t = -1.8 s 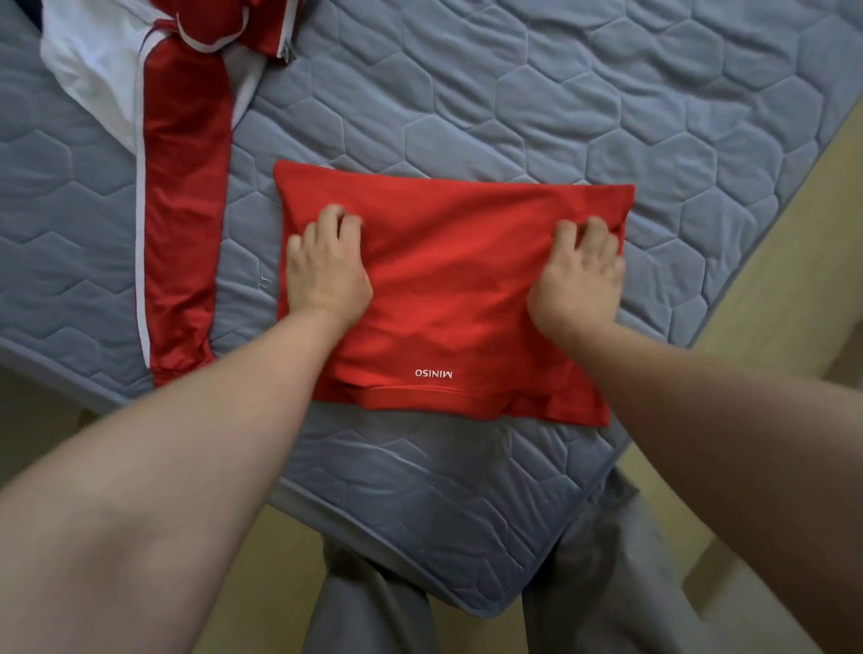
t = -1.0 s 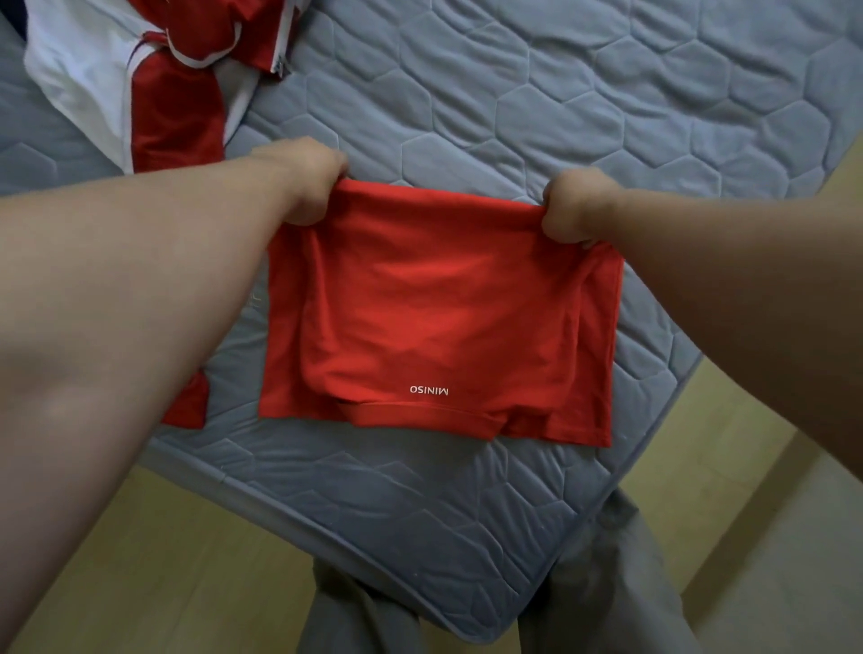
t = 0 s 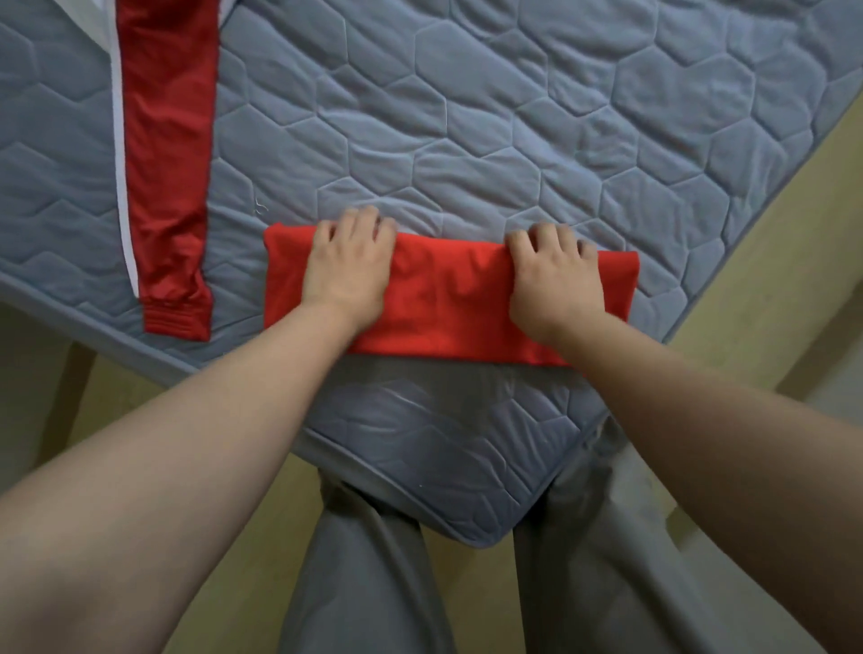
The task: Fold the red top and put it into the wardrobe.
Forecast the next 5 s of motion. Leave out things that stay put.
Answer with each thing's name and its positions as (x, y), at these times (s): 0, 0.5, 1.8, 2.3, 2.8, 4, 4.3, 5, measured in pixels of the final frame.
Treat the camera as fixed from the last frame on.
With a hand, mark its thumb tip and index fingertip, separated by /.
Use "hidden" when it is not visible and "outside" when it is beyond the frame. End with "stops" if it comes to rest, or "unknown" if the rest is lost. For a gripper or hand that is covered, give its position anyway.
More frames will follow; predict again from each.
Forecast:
red top: (452, 297) (444, 260) (452, 204) (459, 204) (480, 226) (480, 196) (480, 201) (474, 201)
left hand: (364, 274)/(382, 235) (257, 244)/(287, 232) (435, 227)/(411, 162) (439, 187)/(419, 166) (467, 215)/(477, 198) (446, 291)/(438, 274) (445, 227)/(432, 233) (431, 142)/(410, 188)
right hand: (529, 289)/(525, 254) (579, 250)/(565, 234) (572, 171)/(580, 177) (565, 183)/(573, 173) (502, 232)/(455, 249) (516, 240)/(502, 247) (513, 199)/(514, 216) (487, 148)/(491, 157)

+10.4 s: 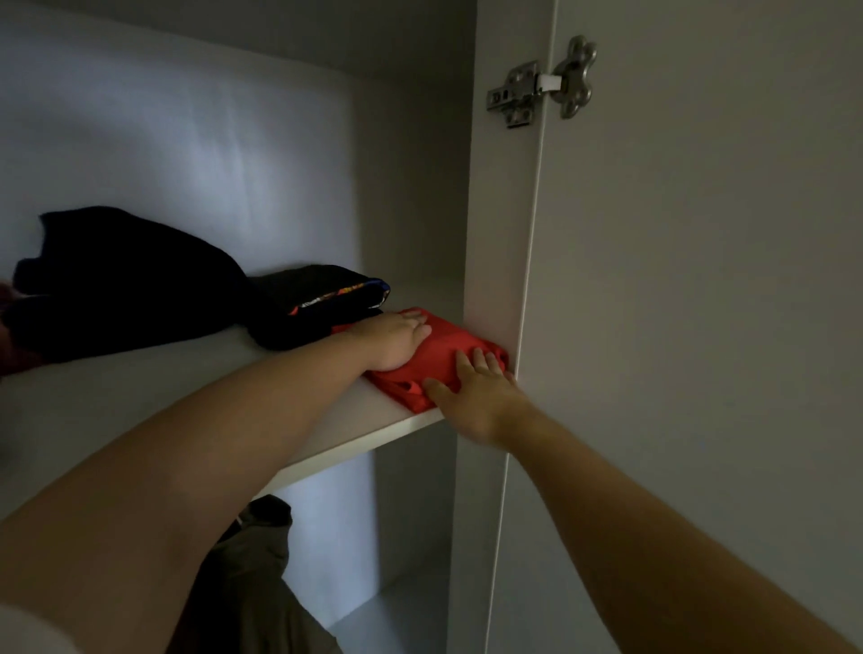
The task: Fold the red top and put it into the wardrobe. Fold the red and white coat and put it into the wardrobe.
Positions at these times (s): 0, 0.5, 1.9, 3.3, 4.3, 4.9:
left hand: (427, 324)/(422, 313) (601, 401)/(589, 411) unknown
right hand: (427, 376)/(461, 347) (750, 397)/(706, 412) unknown

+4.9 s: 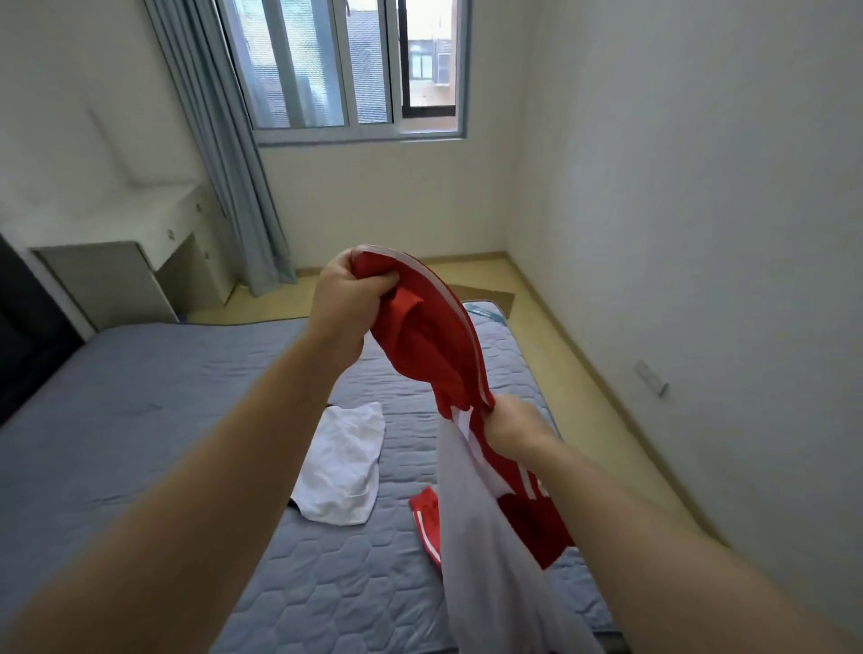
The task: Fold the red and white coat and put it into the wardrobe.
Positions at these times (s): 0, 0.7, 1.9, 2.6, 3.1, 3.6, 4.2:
red and white zip jacket: (483, 472) (498, 403) (499, 409) (472, 400) (498, 421) (507, 422) (504, 464)
left hand: (394, 280)/(386, 261) (467, 319)/(459, 280) (493, 293)/(522, 292) (468, 250)/(500, 227) (406, 294)/(405, 319) (445, 371)/(436, 346) (419, 347)/(418, 370)
right hand: (479, 406)/(481, 414) (521, 263)/(516, 264) (561, 304)/(545, 340) (520, 376)/(518, 348) (632, 342)/(635, 352) (714, 330)/(693, 329) (714, 351)/(709, 357)

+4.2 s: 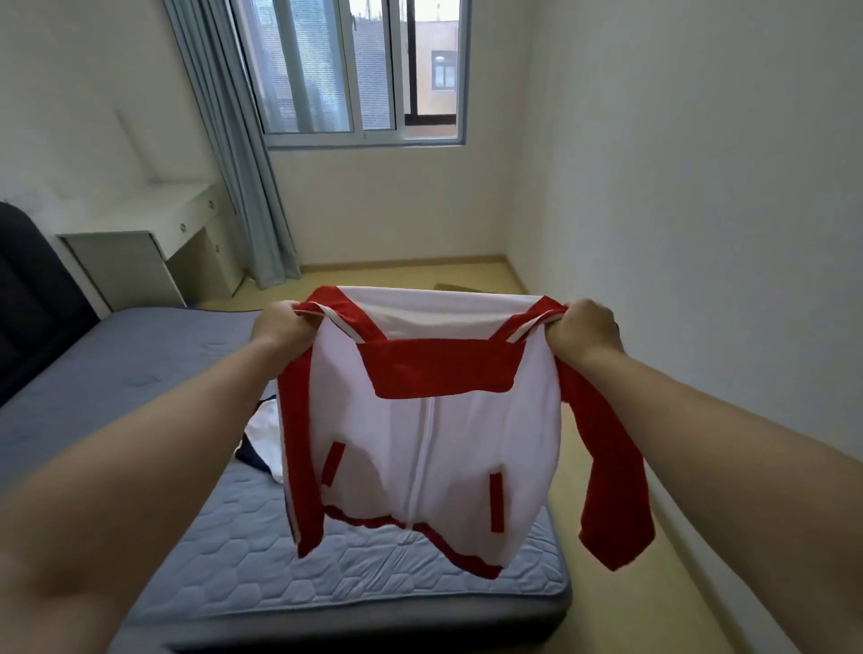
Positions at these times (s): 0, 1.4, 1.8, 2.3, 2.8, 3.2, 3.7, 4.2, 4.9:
red and white zip jacket: (431, 432) (457, 463) (444, 485) (434, 472) (446, 473) (441, 466) (434, 475) (435, 462) (423, 477)
left hand: (320, 307)/(320, 326) (349, 407)/(321, 420) (360, 416)/(345, 427) (380, 414)/(368, 422) (408, 434)/(399, 438) (411, 410)/(414, 415) (498, 463)/(495, 469) (467, 467)/(480, 469) (439, 494)/(433, 506)
right hand: (560, 319)/(561, 325) (540, 380)/(550, 384) (512, 401)/(519, 405) (483, 409)/(490, 415) (461, 421)/(463, 415) (444, 410)/(444, 412) (497, 438)/(504, 440) (455, 443)/(457, 445) (452, 507)/(451, 503)

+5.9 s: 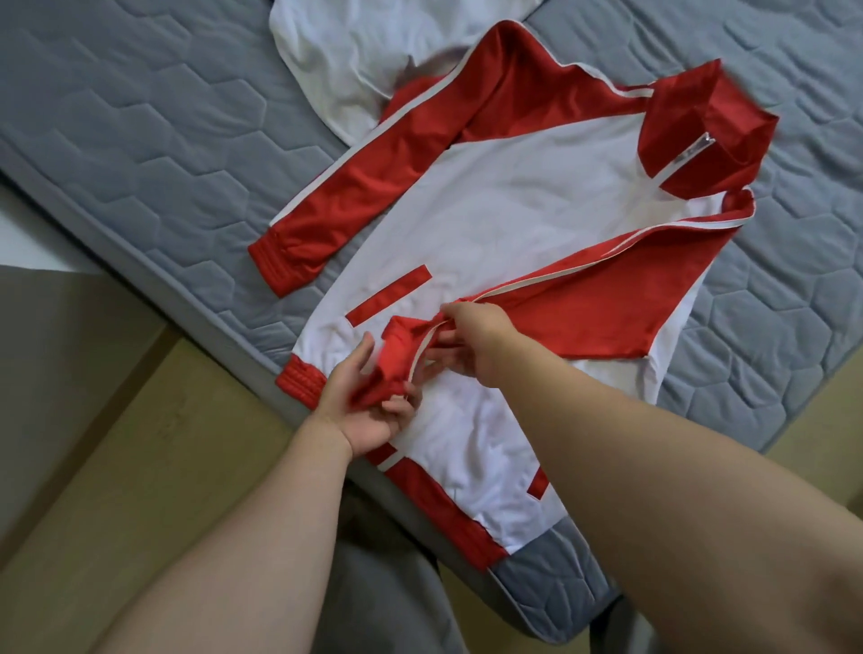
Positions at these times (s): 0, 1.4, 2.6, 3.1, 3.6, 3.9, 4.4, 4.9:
red and white zip jacket: (519, 276) (507, 287) (549, 293) (558, 290) (547, 296) (533, 297) (532, 296) (526, 294)
left hand: (387, 337)/(425, 362) (359, 333)/(354, 341) (622, 395)/(617, 422) (504, 272)/(490, 258) (399, 320)/(384, 300) (381, 330)/(365, 303) (397, 385)/(397, 322) (382, 378)/(380, 310)
right hand: (441, 313)/(441, 321) (507, 336)/(511, 309) (700, 395)/(676, 406) (764, 208)/(732, 234) (769, 169)/(789, 170) (640, 266)/(657, 254) (663, 355)/(671, 328) (649, 234)/(692, 203)

